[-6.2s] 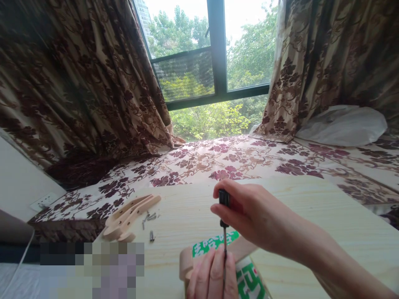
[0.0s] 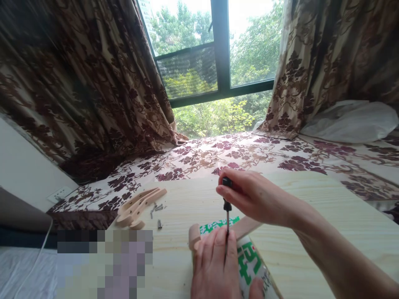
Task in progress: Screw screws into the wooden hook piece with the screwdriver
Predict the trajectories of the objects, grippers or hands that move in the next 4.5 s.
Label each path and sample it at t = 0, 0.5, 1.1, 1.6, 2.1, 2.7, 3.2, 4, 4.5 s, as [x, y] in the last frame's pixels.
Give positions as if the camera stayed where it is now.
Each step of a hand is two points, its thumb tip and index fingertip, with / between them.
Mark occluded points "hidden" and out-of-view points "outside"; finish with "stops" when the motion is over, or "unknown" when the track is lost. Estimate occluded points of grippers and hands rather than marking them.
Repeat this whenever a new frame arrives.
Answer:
black-handled screwdriver: [228, 206] [227, 207] [224, 209] [225, 211] [225, 211] [224, 213] [223, 217] [225, 214] [224, 210]
left hand: [254, 276]/[233, 233] [242, 269]/[234, 234] [247, 274]/[233, 235] [249, 277]/[234, 235] [251, 278]/[234, 236] [249, 278]/[233, 236] [259, 277]/[235, 235] [249, 278]/[233, 235] [249, 277]/[233, 235]
right hand: [218, 190]/[225, 196] [219, 186]/[223, 193] [215, 193]/[223, 198] [215, 200]/[225, 205] [214, 197]/[225, 202] [217, 202]/[221, 205] [216, 208]/[223, 214] [214, 203]/[224, 206] [215, 197]/[223, 202]

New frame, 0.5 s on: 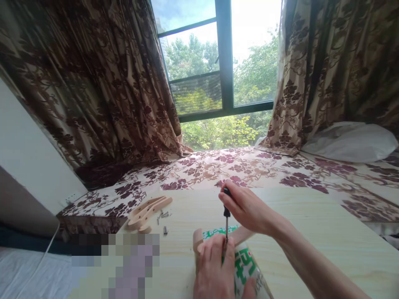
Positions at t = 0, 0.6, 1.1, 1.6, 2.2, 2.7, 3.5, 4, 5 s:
black-handled screwdriver: [227, 212] [224, 214] stops
left hand: [240, 273]/[234, 239] [245, 278]/[232, 240] [245, 278]/[233, 241] [247, 280]/[233, 241] [246, 279]/[233, 241] [253, 276]/[234, 240] [245, 279]/[233, 240] stops
right hand: [221, 194]/[224, 200] [217, 199]/[224, 204] [218, 205]/[226, 210] [217, 203]/[226, 207] [219, 207]/[222, 210] [218, 212]/[224, 217] [217, 208]/[225, 211] [217, 203]/[224, 208] [217, 207]/[223, 211]

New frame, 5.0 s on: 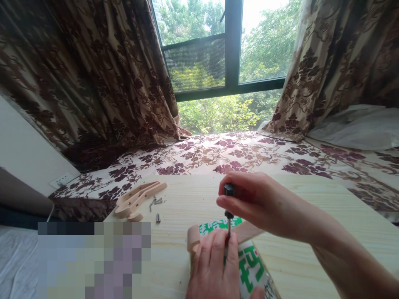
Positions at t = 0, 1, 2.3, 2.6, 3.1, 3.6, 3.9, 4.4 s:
right hand: [219, 202]/[227, 206] [220, 203]/[230, 210] [219, 197]/[227, 204] [221, 202]/[228, 207] [223, 201]/[230, 206] [223, 199]/[231, 208] [225, 210]/[227, 214] [223, 202]/[224, 205]

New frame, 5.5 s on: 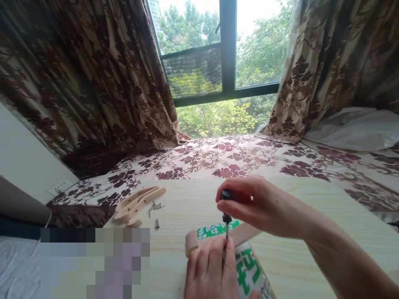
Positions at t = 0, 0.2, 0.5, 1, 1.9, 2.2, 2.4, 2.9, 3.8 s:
right hand: [220, 207]/[224, 215] [217, 200]/[227, 209] [217, 208]/[223, 216] [214, 207]/[221, 214] [218, 208]/[221, 214] [216, 197]/[227, 206] [217, 213]/[221, 218] [219, 205]/[223, 209] [220, 203]/[224, 209]

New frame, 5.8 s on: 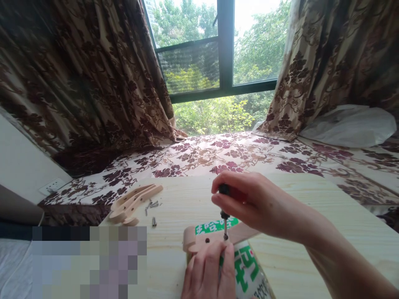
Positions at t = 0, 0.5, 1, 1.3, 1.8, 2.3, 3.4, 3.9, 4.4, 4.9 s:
black-handled screwdriver: [225, 213] [225, 212] [225, 217] [225, 209] [224, 211] [225, 209] [226, 210] [224, 207] [223, 204] [232, 183]
small metal screw: [226, 238] [226, 238] [226, 238] [226, 238] [226, 237] [226, 237] [227, 238] [227, 238] [226, 236] [230, 208]
right hand: [213, 200]/[220, 205] [216, 198]/[220, 203] [211, 204]/[219, 210] [212, 191]/[226, 201] [210, 196]/[222, 205] [213, 190]/[223, 201] [216, 196]/[226, 204] [213, 188]/[228, 196] [211, 185]/[222, 193] [227, 168]/[234, 175]

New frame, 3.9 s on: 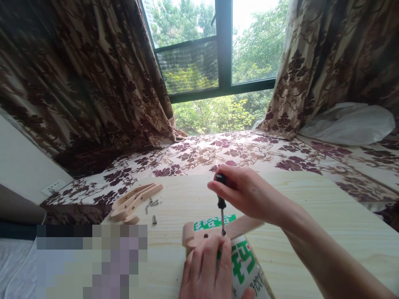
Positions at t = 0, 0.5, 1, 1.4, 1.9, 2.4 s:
black-handled screwdriver: [221, 203] [220, 201] [230, 181] [227, 182] stops
small metal screw: [223, 233] [223, 231] [227, 205] [226, 202] stops
left hand: [241, 281]/[230, 241] [235, 272]/[228, 238] [239, 233]/[235, 211] [237, 235]/[230, 209] [236, 237]/[230, 210] [240, 238]/[230, 212]
right hand: [210, 185]/[225, 193] [208, 183]/[219, 190] [225, 166]/[232, 173] [220, 169]/[228, 176] [215, 164]/[223, 172] [216, 164]/[225, 173]

